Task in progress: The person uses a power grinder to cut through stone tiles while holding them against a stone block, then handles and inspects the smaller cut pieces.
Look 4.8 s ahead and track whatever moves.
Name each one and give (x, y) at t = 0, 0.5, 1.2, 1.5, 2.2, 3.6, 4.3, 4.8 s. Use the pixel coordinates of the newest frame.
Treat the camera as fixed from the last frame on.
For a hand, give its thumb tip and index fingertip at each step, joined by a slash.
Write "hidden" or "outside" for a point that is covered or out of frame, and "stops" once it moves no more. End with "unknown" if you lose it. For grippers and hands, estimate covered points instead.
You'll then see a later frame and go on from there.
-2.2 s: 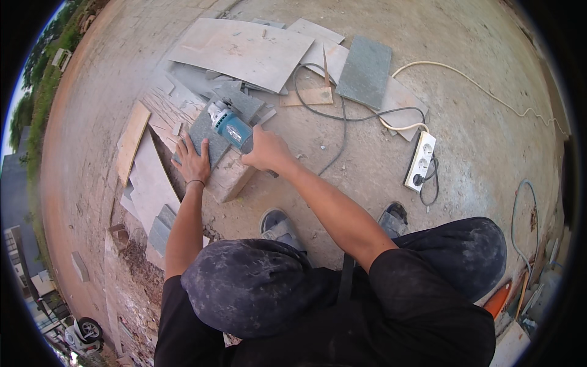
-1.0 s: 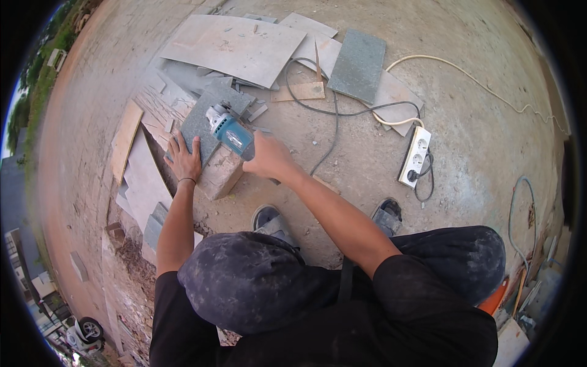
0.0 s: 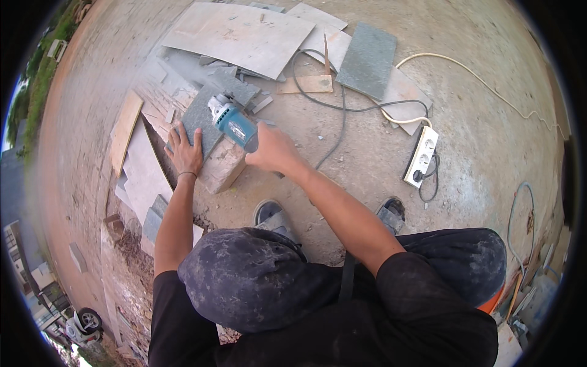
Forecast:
teal angle grinder: (237, 126) (232, 122) (228, 117) (226, 115) (217, 109) (205, 98) (207, 99) (210, 102)
right hand: (253, 156)/(263, 135) (246, 150)/(259, 131) (242, 146)/(254, 127) (242, 146)/(253, 126) (233, 139)/(246, 118) (213, 126)/(231, 105) (216, 129)/(233, 106) (219, 131)/(235, 109)

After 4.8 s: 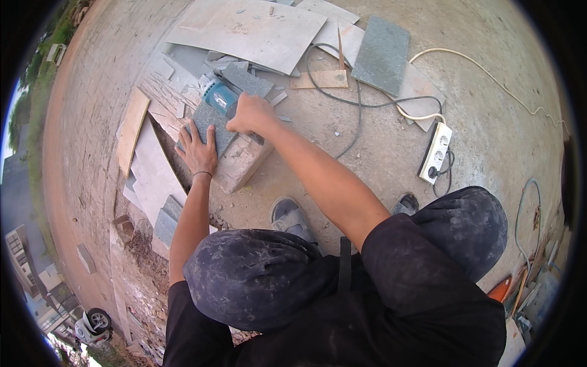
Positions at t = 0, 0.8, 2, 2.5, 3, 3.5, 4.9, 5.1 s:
teal angle grinder: (222, 99) (225, 102) (234, 108) (237, 110) (240, 114) (244, 116) (247, 119) (248, 119)
right hand: (233, 128)/(248, 105) (238, 131)/(253, 108) (250, 139)/(262, 116) (251, 142)/(266, 119) (254, 143)/(268, 121) (258, 146)/(271, 124) (262, 149)/(275, 127) (264, 151)/(275, 128)

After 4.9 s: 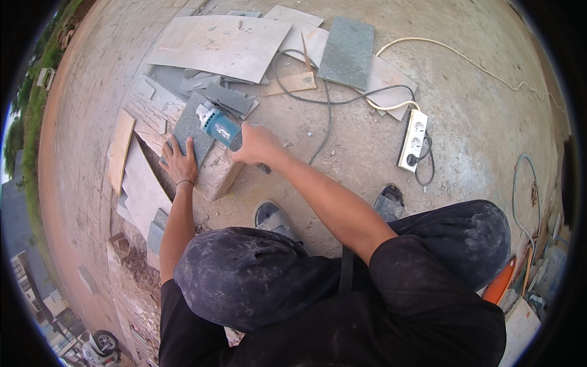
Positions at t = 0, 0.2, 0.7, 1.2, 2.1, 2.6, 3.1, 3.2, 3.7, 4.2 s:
teal angle grinder: (222, 128) (223, 128) (235, 128) (298, 78) (289, 68) (283, 57) (311, 50) (320, 39) (420, 68) (439, 89)
gray-green stone tile: (194, 133) (194, 133) (194, 133) (197, 142) (181, 200) (163, 239) (164, 238) (159, 244) (148, 238) (148, 238)
left hand: (190, 140)/(170, 135) (190, 140)/(171, 135) (196, 139)/(172, 131) (211, 146)/(176, 126) (179, 218)/(186, 216) (169, 261)/(172, 256) (167, 261)/(170, 267) (151, 260)/(151, 266) (329, 80)/(311, 72) (336, 68)/(323, 69)
right hand: (238, 156)/(249, 134) (239, 157)/(250, 135) (249, 156)/(259, 136) (300, 107)/(309, 97) (292, 91)/(298, 87) (284, 86)/(291, 79) (307, 81)/(312, 73) (314, 67)/(320, 61) (407, 84)/(409, 84) (427, 102)/(427, 103)

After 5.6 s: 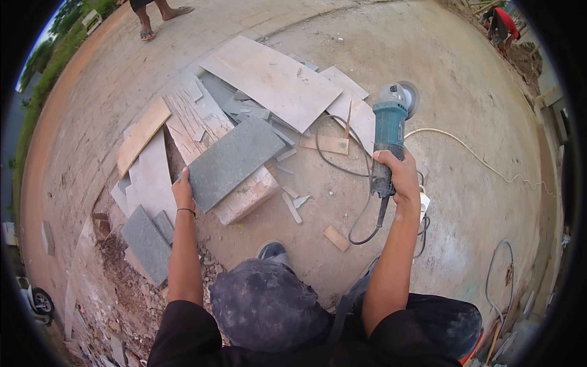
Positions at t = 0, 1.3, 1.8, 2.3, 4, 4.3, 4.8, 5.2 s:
teal angle grinder: (390, 130) (237, 128) (235, 130) (237, 128) (244, 138) (245, 141) (249, 146) (252, 151)
left hand: (186, 168)/(192, 174) (222, 158)/(202, 149) unknown
right hand: (378, 154)/(381, 149) (241, 155)/(256, 140) (238, 157)/(254, 142) (240, 157)/(255, 143) (249, 169)/(264, 154) (252, 172)/(267, 156) (255, 178)/(270, 161) (259, 182)/(273, 167)

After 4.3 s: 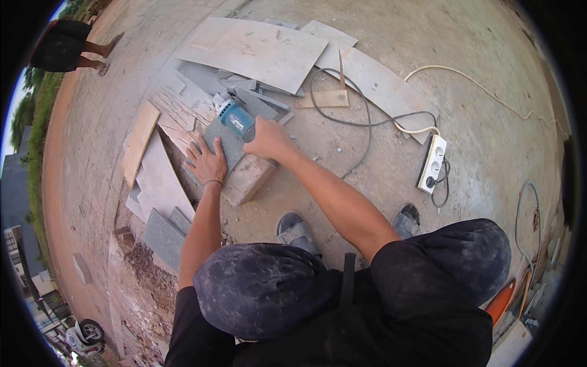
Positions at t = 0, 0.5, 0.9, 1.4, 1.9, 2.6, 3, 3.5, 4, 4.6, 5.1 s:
teal angle grinder: (236, 117) (241, 122) (245, 126) (250, 131) (256, 135) (264, 141) (268, 146) (271, 148) (268, 144) (262, 139) (257, 134)
right hand: (250, 147)/(262, 127) (254, 152)/(267, 131) (259, 156)/(271, 136) (264, 162)/(276, 142) (271, 165)/(282, 145) (281, 173)/(289, 153) (286, 176)/(294, 157) (288, 177)/(295, 156) (287, 174)/(295, 157) (280, 169)/(289, 151) (274, 162)/(283, 144)

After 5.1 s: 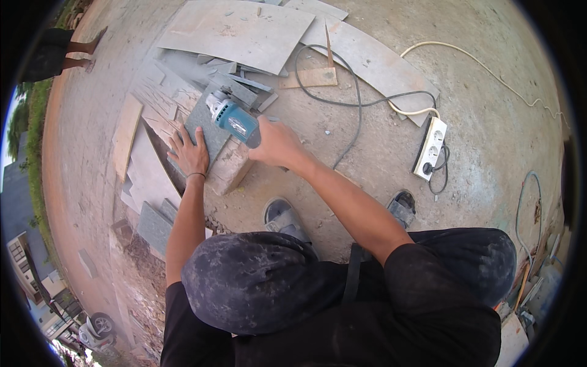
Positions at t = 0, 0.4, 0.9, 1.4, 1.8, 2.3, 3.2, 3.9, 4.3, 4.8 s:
teal angle grinder: (237, 121) (233, 118) (228, 114) (222, 108) (217, 104) (211, 98) (213, 101) (220, 107) (222, 109) (226, 112)
right hand: (255, 150)/(265, 129) (250, 146)/(261, 125) (245, 143)/(256, 120) (238, 137)/(250, 115) (233, 133)/(244, 112) (225, 126)/(237, 105) (227, 129)/(239, 108) (233, 133)/(246, 112) (238, 137)/(250, 114) (242, 140)/(254, 118)

